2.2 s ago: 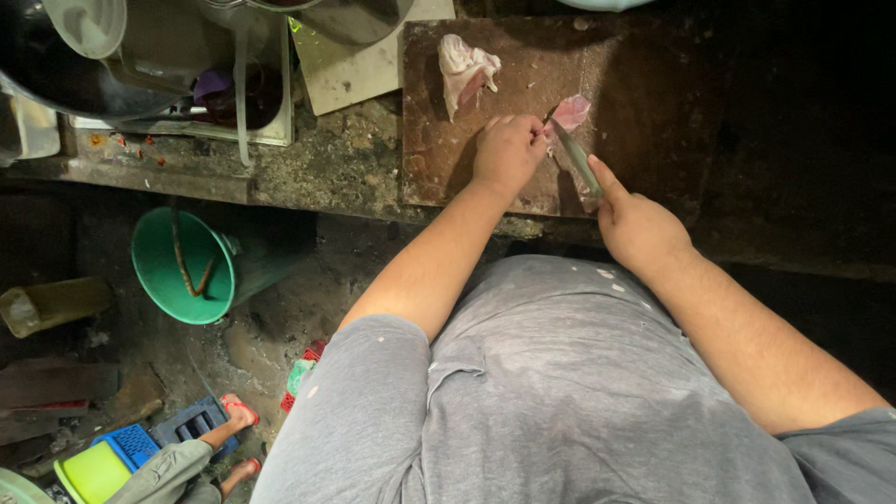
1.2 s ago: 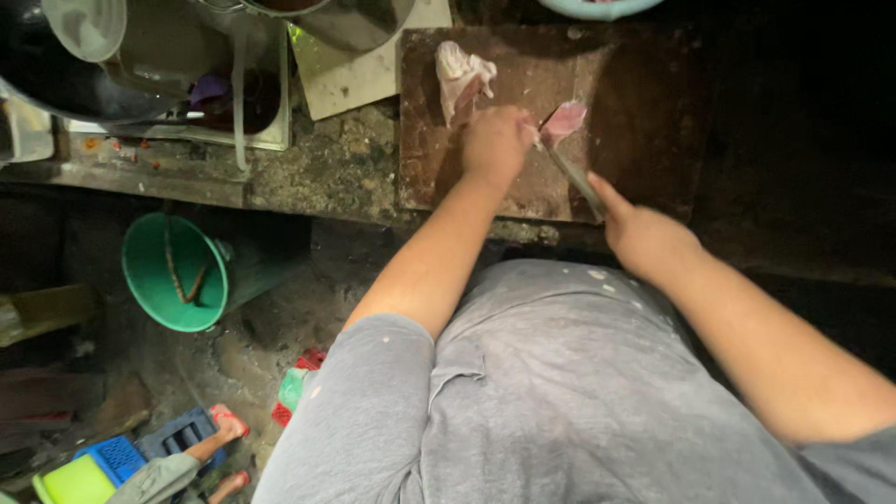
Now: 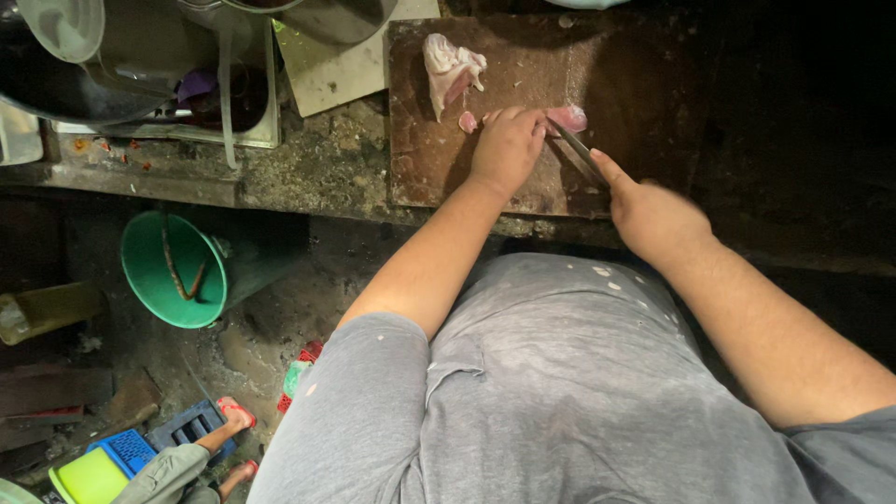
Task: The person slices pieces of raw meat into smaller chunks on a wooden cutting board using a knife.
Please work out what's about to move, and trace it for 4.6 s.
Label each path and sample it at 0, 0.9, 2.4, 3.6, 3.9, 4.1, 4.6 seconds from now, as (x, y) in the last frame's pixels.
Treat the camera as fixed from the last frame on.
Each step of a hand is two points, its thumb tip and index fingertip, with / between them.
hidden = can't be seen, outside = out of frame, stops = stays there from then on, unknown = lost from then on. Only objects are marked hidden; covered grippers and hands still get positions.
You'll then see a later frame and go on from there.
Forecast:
kitchen knife with blue handle: (588, 160) (581, 152) (588, 175) (598, 197) (611, 175) (591, 169) (563, 129)
left hand: (541, 129)/(540, 120) (541, 133)/(539, 126) (542, 141)/(542, 136) (533, 132)/(540, 99) (561, 137)/(551, 123) (560, 135)/(551, 126) (553, 135)/(548, 127)
right hand: (618, 200)/(597, 152) (616, 191)/(592, 145) (607, 212)/(600, 162) (621, 229)/(610, 179) (621, 211)/(623, 156) (610, 206)/(605, 154) (582, 163)/(574, 112)

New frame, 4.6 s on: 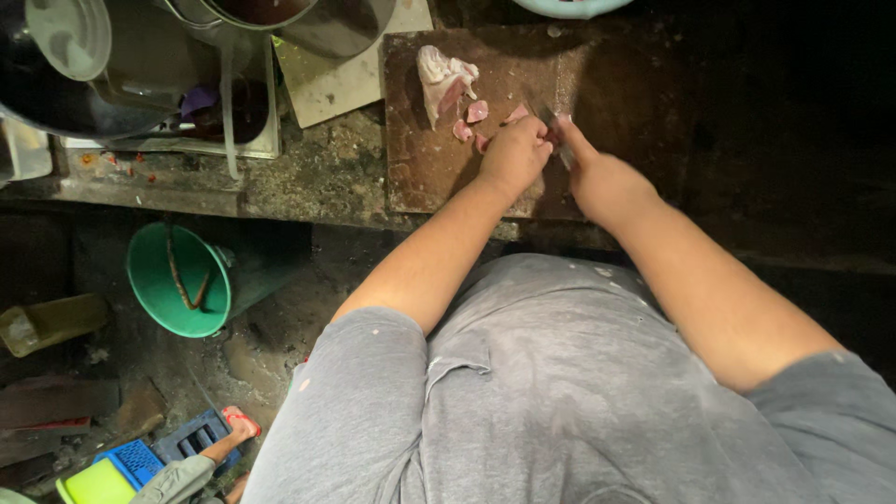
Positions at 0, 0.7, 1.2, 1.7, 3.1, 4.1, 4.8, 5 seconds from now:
kitchen knife with blue handle: (559, 139) (623, 192) (608, 178) (591, 173) (590, 180) (602, 203) stops
small pink piece of raw meat: (556, 129) (575, 126) (566, 132) (566, 127) (564, 131) stops
handful of diced meat chunks: (479, 123) (479, 123) (479, 123) (479, 123) (479, 123) (479, 123) (517, 116) (532, 113)
left hand: (549, 144)/(544, 136) (557, 128)/(555, 121) (557, 140)/(552, 129) (556, 137)/(550, 138) (553, 144)/(550, 132) (531, 128)/(539, 113) (502, 143)/(496, 94) (536, 130)/(536, 86)
right hand: (578, 171)/(569, 122) (640, 238)/(636, 186) (622, 218)/(620, 166) (601, 204)/(596, 148) (608, 215)/(602, 163) (621, 229)/(610, 178) (632, 234)/(619, 186) (627, 232)/(614, 186)

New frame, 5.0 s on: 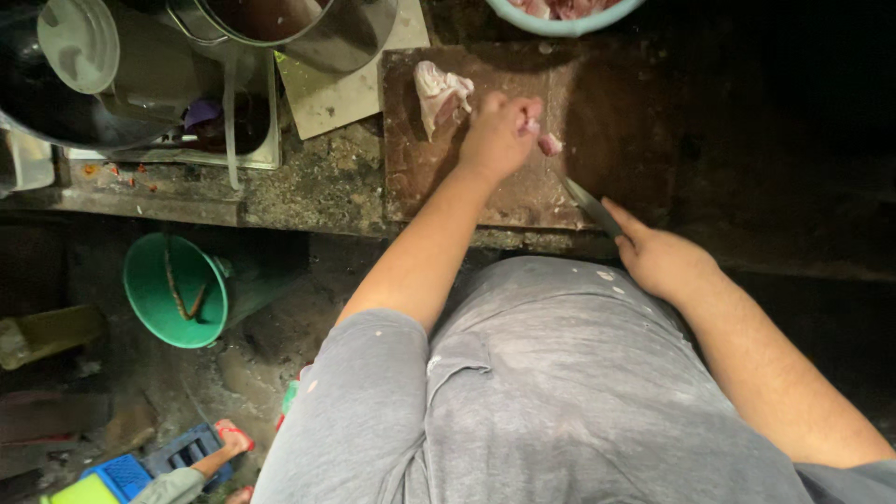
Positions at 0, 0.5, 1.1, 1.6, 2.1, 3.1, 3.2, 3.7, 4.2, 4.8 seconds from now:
kitchen knife with blue handle: (599, 213) (605, 213) (595, 198) (640, 208) (639, 210) (593, 193) (594, 188) (591, 162) (559, 167) (540, 147)
pale fatty piece of raw meat: (440, 92) (440, 92) (440, 92) (440, 92) (440, 92) (465, 144) (466, 144) (495, 154) (519, 138) (522, 133)
handful of diced meat chunks: (525, 125) (532, 132) (532, 16) hidden hidden hidden hidden hidden hidden hidden
left hand: (530, 143)/(530, 101) (539, 150)/(549, 144) (522, 6)/outside (559, 158)/(563, 144) (532, 54)/(528, 33) (480, 130)/(471, 110) (477, 134)/(472, 117) (500, 156)/(487, 135) (515, 156)/(503, 131) (520, 154)/(508, 133)
right hand: (619, 242)/(607, 197) (629, 240)/(624, 199) (619, 229)/(619, 194) (650, 238)/(656, 217) (652, 242)/(657, 222) (607, 222)/(618, 198) (607, 218)/(617, 195) (601, 195)/(615, 173) (569, 188)/(589, 188) (563, 176)/(580, 175)

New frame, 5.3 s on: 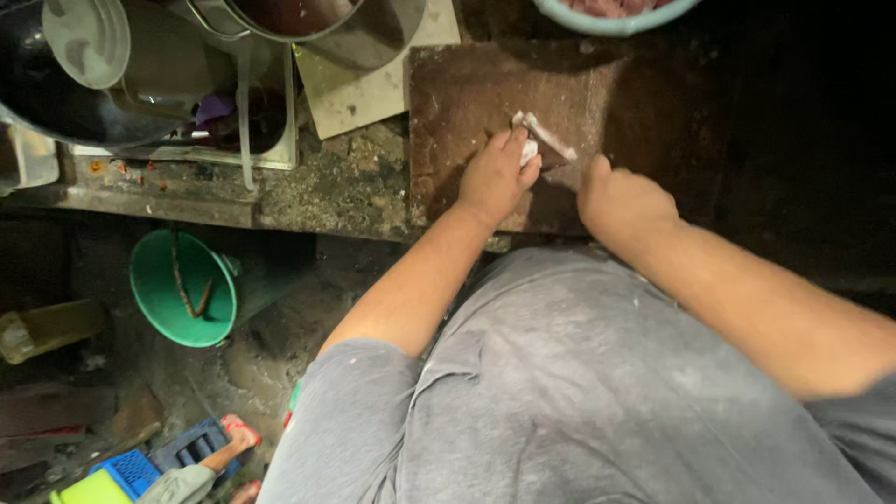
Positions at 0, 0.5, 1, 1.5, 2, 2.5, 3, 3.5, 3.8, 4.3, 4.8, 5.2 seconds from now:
kitchen knife with blue handle: (563, 160) (565, 163) (568, 165) (560, 154) (553, 149) (563, 154) (615, 204) (652, 226) (662, 212) (658, 216) (651, 215) (599, 185)
pale fatty piece of raw meat: (538, 141) (533, 144) (532, 143) (536, 142) (533, 135) (537, 140) (507, 105) (465, 124) (459, 123) (464, 112) stops
thick pink slab of raw meat: hidden hidden hidden hidden hidden hidden hidden (562, 147) (562, 125) (562, 125) (562, 125) (556, 119)
thin strip of raw meat: hidden hidden hidden hidden hidden hidden hidden hidden (527, 98) (521, 116) (515, 134) (520, 146)
left hand: (535, 159)/(522, 132) (534, 158)/(523, 128) (533, 159)/(526, 123) (535, 157)/(521, 125) (533, 157)/(522, 120) (534, 159)/(525, 122) (493, 113)/(487, 77) (542, 146)/(538, 131) (519, 129)/(523, 110) (527, 110)/(542, 93) (520, 122)/(514, 139) (514, 161)/(508, 159)
right hand: (588, 181)/(604, 181) (588, 184)/(606, 180) (598, 189)/(612, 183) (570, 168)/(589, 174) (570, 163)/(594, 181) (580, 162)/(603, 181) (647, 219)/(664, 246) (677, 250)/(691, 272) (681, 238)/(699, 248) (675, 244)/(693, 247) (667, 241)/(684, 239) (620, 211)/(637, 206)

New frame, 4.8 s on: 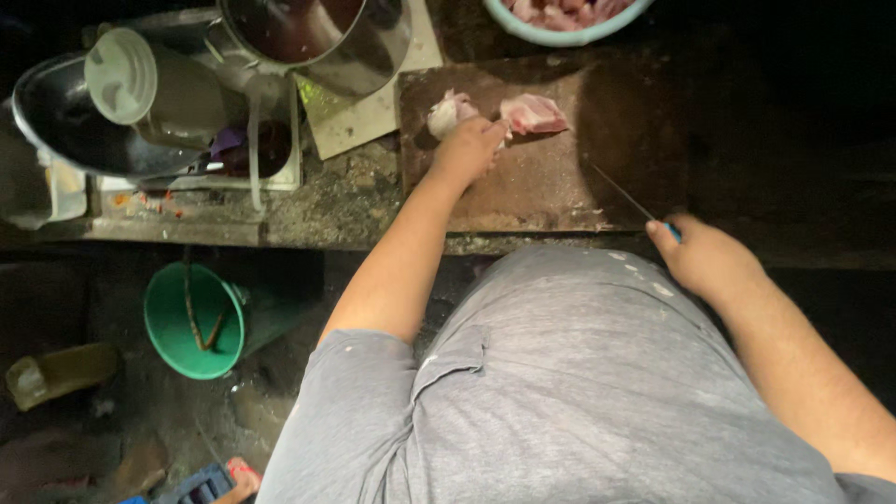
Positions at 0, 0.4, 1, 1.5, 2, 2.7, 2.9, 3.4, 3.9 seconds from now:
kitchen knife with blue handle: (634, 203) (581, 176) (578, 163) (581, 169) (544, 184) (529, 177) (512, 168) (567, 209) (556, 193)
thin strip of raw meat: (501, 136) (508, 148) (487, 169) (508, 165) (510, 160) stops
left hand: (505, 124)/(501, 141) (502, 162)/(497, 161) (497, 174)/(490, 172) (490, 177)/(485, 167) (500, 175)/(504, 165) (503, 178)/(502, 170) (503, 178)/(502, 172) (491, 176)/(499, 155) (512, 177)/(505, 174)
right hand: (650, 224)/(669, 225) (602, 197)/(619, 195) (592, 179)/(614, 181) (608, 209)/(602, 180) (581, 215)/(556, 184) (550, 192)/(529, 165) (531, 181)/(511, 154) (605, 232)/(581, 202) (584, 220)/(565, 186)

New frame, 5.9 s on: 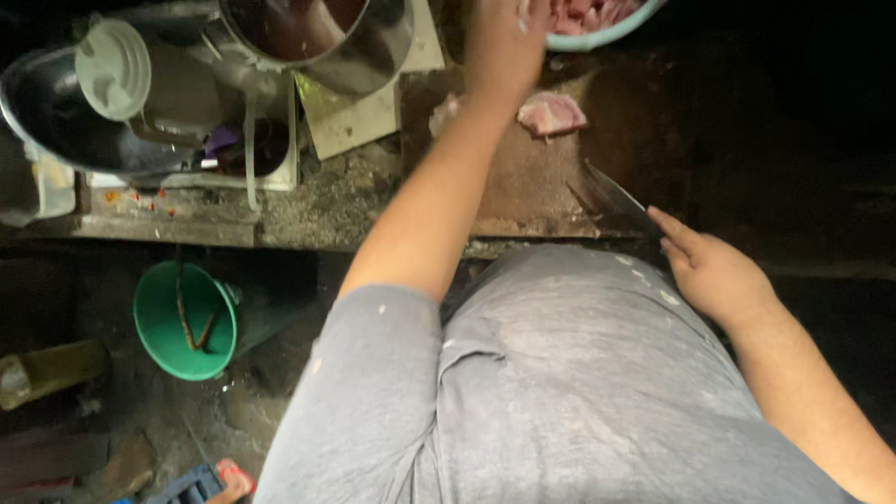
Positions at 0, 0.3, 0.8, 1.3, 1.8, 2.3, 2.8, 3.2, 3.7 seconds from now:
kitchen knife with blue handle: (633, 210) (639, 211) (638, 212) (642, 206) (645, 195) (633, 189) (575, 193) (561, 180) (580, 202)
thick pink slab of raw meat: (552, 115) (566, 121) (549, 160) (526, 189) (547, 154) (551, 140) stops
right hand: (664, 246)/(652, 209) (667, 247)/(656, 212) (664, 245)/(656, 209) (663, 242)/(659, 211) (659, 229)/(665, 209) (642, 219)/(656, 209) (593, 215)/(610, 219) (579, 202)/(592, 205) (604, 224)/(617, 225)

